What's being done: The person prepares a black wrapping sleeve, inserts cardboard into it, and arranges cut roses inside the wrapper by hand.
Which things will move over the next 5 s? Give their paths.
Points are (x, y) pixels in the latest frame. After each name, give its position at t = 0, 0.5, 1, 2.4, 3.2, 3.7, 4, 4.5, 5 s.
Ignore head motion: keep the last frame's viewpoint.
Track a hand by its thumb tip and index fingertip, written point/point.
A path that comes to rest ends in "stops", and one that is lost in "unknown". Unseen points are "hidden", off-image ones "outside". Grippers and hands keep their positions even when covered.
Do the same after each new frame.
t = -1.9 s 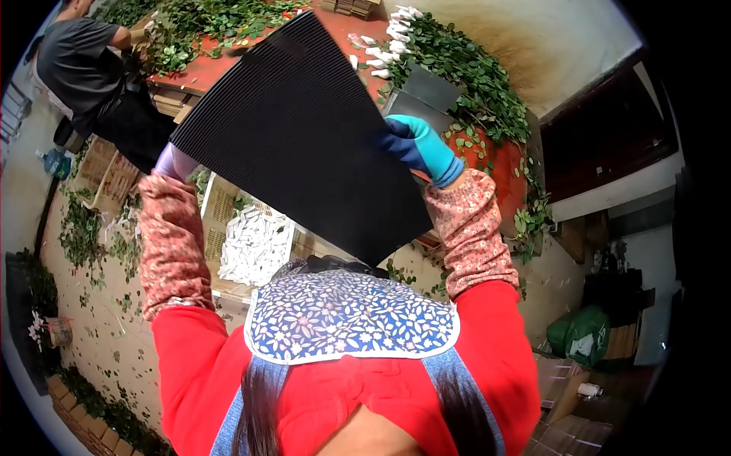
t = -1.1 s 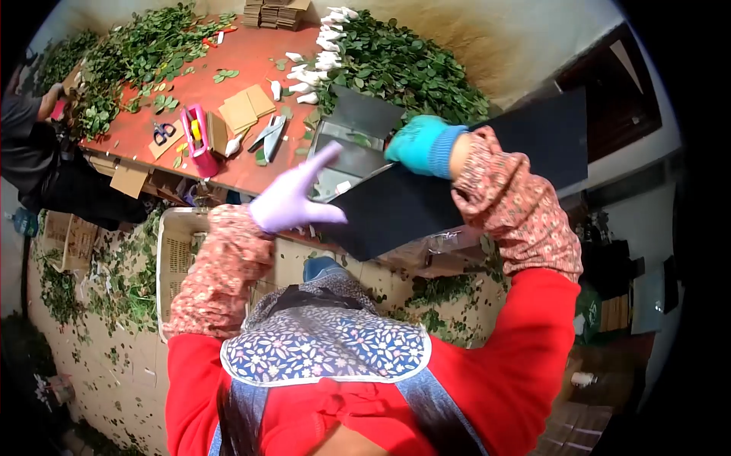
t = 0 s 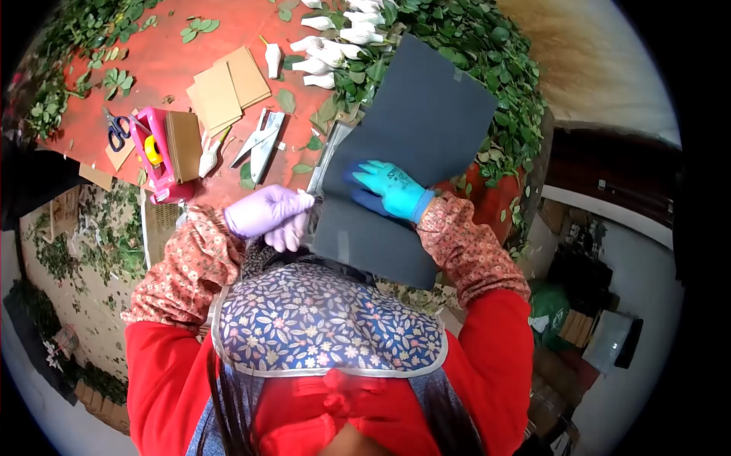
black corrugated wrapping sheet: (394, 165) (406, 164) (382, 186) (406, 200) (388, 182) (393, 184) (391, 175) (374, 173) (381, 181)
brown cardboard rectangle: (217, 96) (217, 96) (217, 96) (217, 96) (217, 96) (217, 96) (217, 96) (217, 96) (198, 95)
left hand: (310, 195)/(297, 229) (337, 187)/(347, 189) (334, 193)/(342, 200) (339, 194)/(361, 163) (332, 200)/(359, 163) (316, 267)/(362, 202) (351, 218)/(367, 213) (318, 152)/(322, 142) (194, 94)/(172, 85)
right hand: (358, 193)/(352, 178) (370, 194)/(363, 178) (354, 187)/(350, 155) (445, 218)/(449, 212) (390, 176)/(393, 146) (374, 188)/(374, 156) (376, 195)/(363, 166) (371, 196)/(365, 167) (369, 197)/(367, 168)

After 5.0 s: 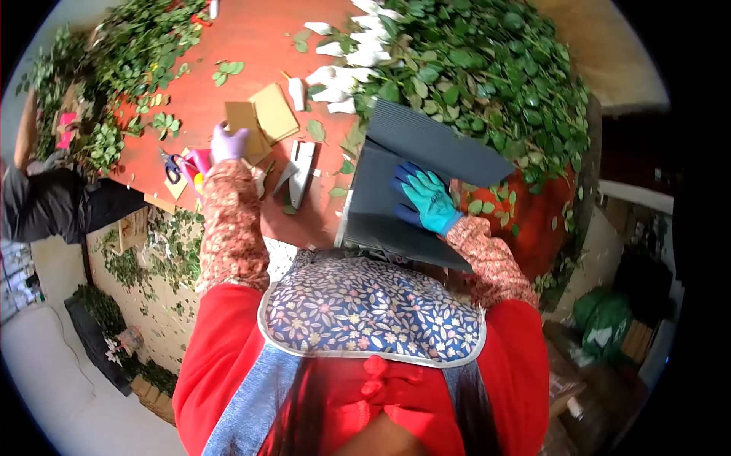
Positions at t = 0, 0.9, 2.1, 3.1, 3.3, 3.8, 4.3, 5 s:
brown cardboard rectangle: (247, 130) (382, 185) (386, 184) (386, 185) (384, 194) stops
left hand: (243, 129)/(224, 122) (379, 189)/(379, 190) (357, 215)/(368, 208) (368, 195)/(386, 176) (368, 193)/(378, 166) (358, 181)/(367, 163) (364, 180)/(370, 167) (367, 182)/(378, 169)
right hand: (403, 207)/(398, 180) (391, 210)/(384, 182) (393, 208)/(383, 180) (393, 211)/(385, 185) (391, 213)/(384, 187) (506, 166)/(497, 143) (507, 38)/(498, 20) (454, 114)/(445, 92)

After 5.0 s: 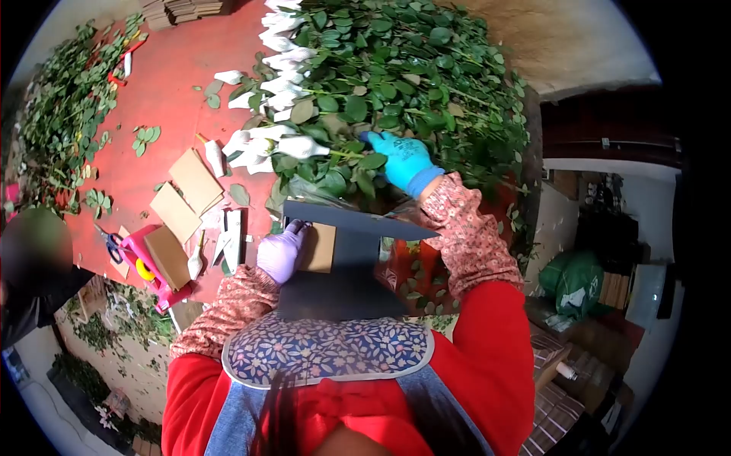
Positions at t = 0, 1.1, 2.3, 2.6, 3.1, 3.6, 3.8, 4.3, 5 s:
bunch of three roses: (354, 156) (364, 173) (350, 170) (344, 174) (375, 170) (431, 138) (582, 189) (377, 265) (358, 248)
white mesh bud sleeve: hidden hidden (253, 146) (263, 160) (210, 157) (190, 166) stops
white mesh bud sleeve: (300, 147) (297, 145) (304, 131) (310, 147) (364, 125) (458, 85) (421, 129) (339, 224) (310, 221)
white mesh bud sleeve: hidden hidden (292, 179) (301, 191) (334, 183) (395, 147) (377, 186) (336, 268) (311, 243)
left hand: (298, 240)/(306, 224) (301, 149)/(307, 144) (270, 158)/(261, 149) (259, 168)/(251, 147) (271, 194)/(259, 134) (298, 171)/(295, 118) (229, 189)/(235, 171) (280, 290)/(307, 246) (307, 270)/(305, 253)
right hand: (376, 155)/(365, 133) (369, 176)/(361, 164) (368, 182)/(354, 165) (372, 181)/(359, 171) (396, 189)/(391, 164) (456, 174)/(453, 165) (582, 196)/(564, 181) (402, 274)/(392, 261) (378, 244)/(369, 229)

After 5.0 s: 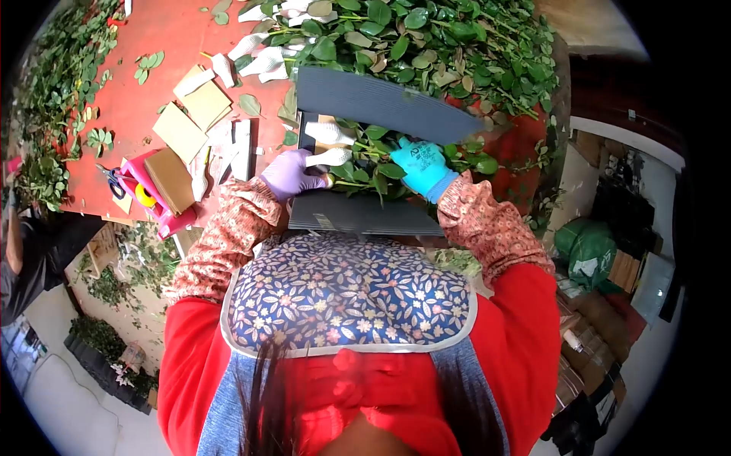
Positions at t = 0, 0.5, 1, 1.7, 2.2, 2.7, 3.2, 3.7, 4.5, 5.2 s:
bunch of three roses: (383, 163) (390, 168) (384, 171) (379, 163) (375, 167) (381, 183) (384, 179) (387, 176) (388, 183) (392, 180)
single rose with leafy stem: hidden hidden hidden hidden hidden (344, 84) (344, 84) (358, 82) (396, 155) (406, 157)
white mesh bud sleeve: (328, 133) (337, 133) (335, 148) hidden hidden hidden hidden hidden hidden hidden
white mesh bud sleeve: (329, 157) (342, 165) (332, 167) hidden hidden hidden (342, 169) stops
left hand: (324, 185)/(322, 168) (326, 172)/(334, 158) (325, 150)/(334, 134) (327, 161)/(342, 146) (336, 169)/(344, 153) (334, 170)/(344, 158) (334, 171)/(339, 164) (332, 171)/(339, 160) (325, 165)/(331, 148) (332, 168)/(341, 155)
right hand: (405, 162)/(394, 144) (417, 166)/(407, 155) (410, 176)/(401, 167) (374, 188)/(368, 177) (358, 181)/(353, 176) (392, 170)/(387, 158) (417, 80)/(406, 67) (421, 80)/(415, 71) (450, 170)/(444, 155) (453, 170)/(448, 161)

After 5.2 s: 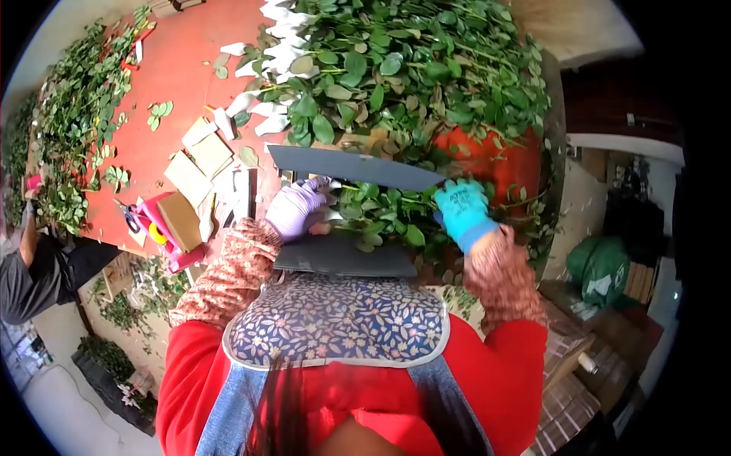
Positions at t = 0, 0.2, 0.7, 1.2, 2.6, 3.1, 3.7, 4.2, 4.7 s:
bunch of three roses: (377, 222) (379, 223) (384, 225) (379, 225) (362, 217) stops
single rose with leafy stem: (388, 199) (377, 197) (348, 192) stops
single rose with leafy stem: hidden hidden (372, 108) (385, 112) (366, 178) (371, 179) (370, 182) stops
white mesh bud sleeve: hidden hidden hidden (302, 106) (317, 170) (328, 170) (294, 166) hidden hidden
white mesh bud sleeve: hidden hidden hidden hidden hidden (323, 198) (323, 198) (321, 197) (300, 185)
left hand: (320, 213)/(328, 201) (321, 215)/(323, 202) (322, 216)/(329, 201) (323, 217)/(329, 203) (320, 213)/(329, 200) (315, 198)/(317, 186) (275, 170)/(275, 175) (300, 173)/(300, 176) (288, 181)/(287, 184)
right hand: (436, 208)/(432, 200) (365, 249)/(347, 220) (407, 105)/(407, 100) (433, 128)/(428, 117) (343, 187)/(342, 168) (362, 187)/(357, 168) stops

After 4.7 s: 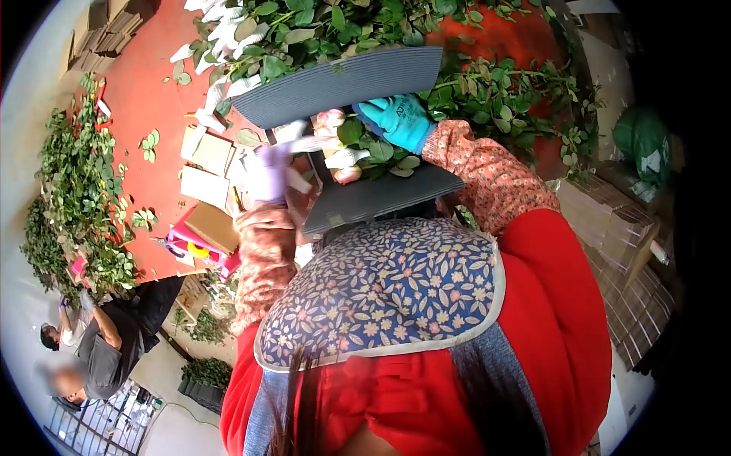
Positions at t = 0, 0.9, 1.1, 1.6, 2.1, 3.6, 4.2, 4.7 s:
bunch of three roses: (388, 156) (388, 156) (388, 156) (388, 156) (388, 156) (388, 156) (385, 143) (379, 141)
single rose with leafy stem: (375, 114) (373, 114) (373, 111) (369, 114) (366, 118) (351, 113) stops
white mesh bud sleeve: (345, 158) (345, 158) (346, 153) (364, 155) (332, 162) hidden hidden hidden
left hand: (291, 146)/(292, 150) (266, 244)/(257, 227) (335, 164)/(327, 146) (357, 164)/(356, 150) (322, 167)/(337, 153) (296, 296)/(285, 289) (320, 180)/(334, 169) (326, 169)/(327, 165)
right hand: (367, 119)/(358, 104) (369, 117)/(358, 104) (367, 118)/(356, 104) (373, 117)/(355, 103) (363, 122)/(351, 105) (364, 156)/(343, 143) (358, 158)/(348, 148) (348, 178)/(359, 169)

